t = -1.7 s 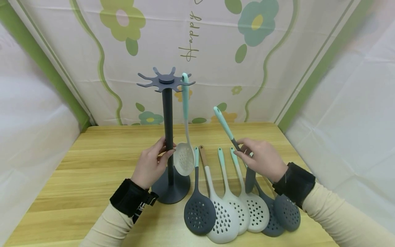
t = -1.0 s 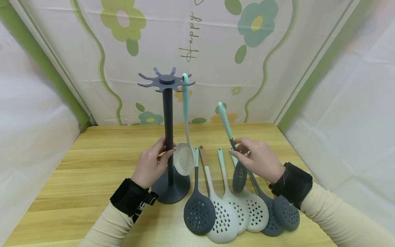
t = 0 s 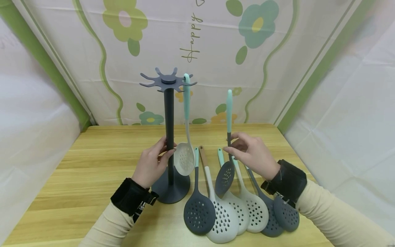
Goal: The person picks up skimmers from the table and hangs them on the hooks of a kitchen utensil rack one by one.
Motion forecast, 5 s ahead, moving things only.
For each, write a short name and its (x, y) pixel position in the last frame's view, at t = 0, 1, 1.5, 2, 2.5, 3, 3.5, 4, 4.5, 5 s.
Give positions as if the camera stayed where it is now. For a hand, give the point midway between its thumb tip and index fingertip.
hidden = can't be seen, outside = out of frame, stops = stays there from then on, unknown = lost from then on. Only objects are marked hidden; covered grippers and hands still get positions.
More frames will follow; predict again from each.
dark gray skimmer with mint handle: (229, 142) (224, 137) (221, 135) (219, 132) (216, 132) (212, 133) (210, 134) stops
right hand: (227, 148) (221, 142) (219, 141) (217, 138) (214, 139) (210, 139) (207, 140) (209, 141) (208, 140) (205, 141)

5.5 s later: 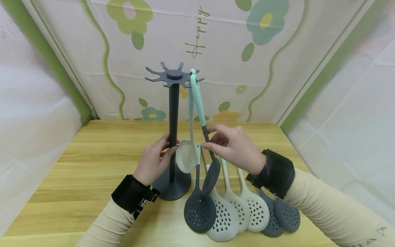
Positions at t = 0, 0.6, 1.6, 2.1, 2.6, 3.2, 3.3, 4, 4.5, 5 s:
dark gray skimmer with mint handle: (206, 133) (200, 133) (196, 131) (193, 129) (193, 129) (193, 129) (193, 129) (194, 128) stops
right hand: (204, 142) (198, 141) (195, 139) (202, 141) (210, 140) (221, 141) (224, 140) (234, 141) (236, 144) (238, 148)

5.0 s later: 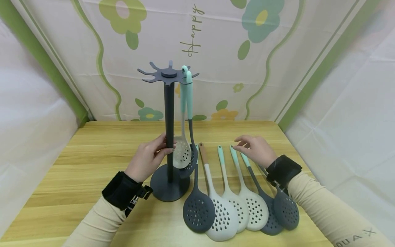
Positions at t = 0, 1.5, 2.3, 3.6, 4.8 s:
dark gray skimmer with mint handle: (191, 125) (190, 119) (188, 116) stops
right hand: (236, 146) (246, 152) (250, 156) (260, 165) (262, 170)

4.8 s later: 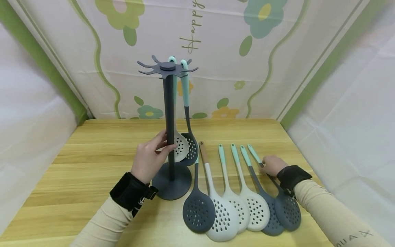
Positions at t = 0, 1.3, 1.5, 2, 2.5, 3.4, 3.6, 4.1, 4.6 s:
dark gray skimmer with mint handle: (275, 183) (276, 180) (276, 178) (274, 171) (273, 169) (271, 166) (270, 165) (267, 160) (265, 158)
right hand: (264, 170) (264, 163) (263, 161) (262, 156) (260, 154) (259, 150) (258, 150) (254, 149) (252, 148)

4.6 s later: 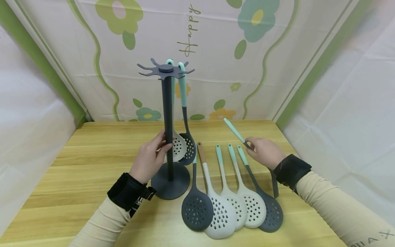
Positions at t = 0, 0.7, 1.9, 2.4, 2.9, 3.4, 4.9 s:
dark gray skimmer with mint handle: (260, 156) (258, 152) (254, 143) (253, 140) (251, 139) (247, 136) (237, 135)
right hand: (248, 147) (247, 145) (249, 137) (249, 135) (248, 135) (245, 134) (235, 135)

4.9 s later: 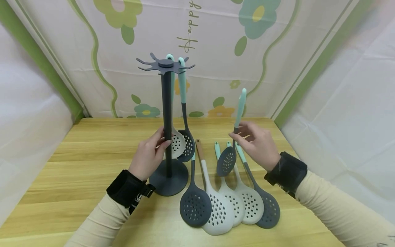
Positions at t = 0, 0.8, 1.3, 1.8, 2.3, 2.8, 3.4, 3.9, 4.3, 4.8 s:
dark gray skimmer with mint handle: (236, 133) (221, 128) (220, 126) (217, 122) (214, 119) (209, 116) (206, 112) (203, 113) (203, 113) (199, 115)
right hand: (234, 132) (219, 128) (218, 126) (214, 122) (210, 119) (206, 115) (201, 110) (199, 110) (199, 109) (195, 112)

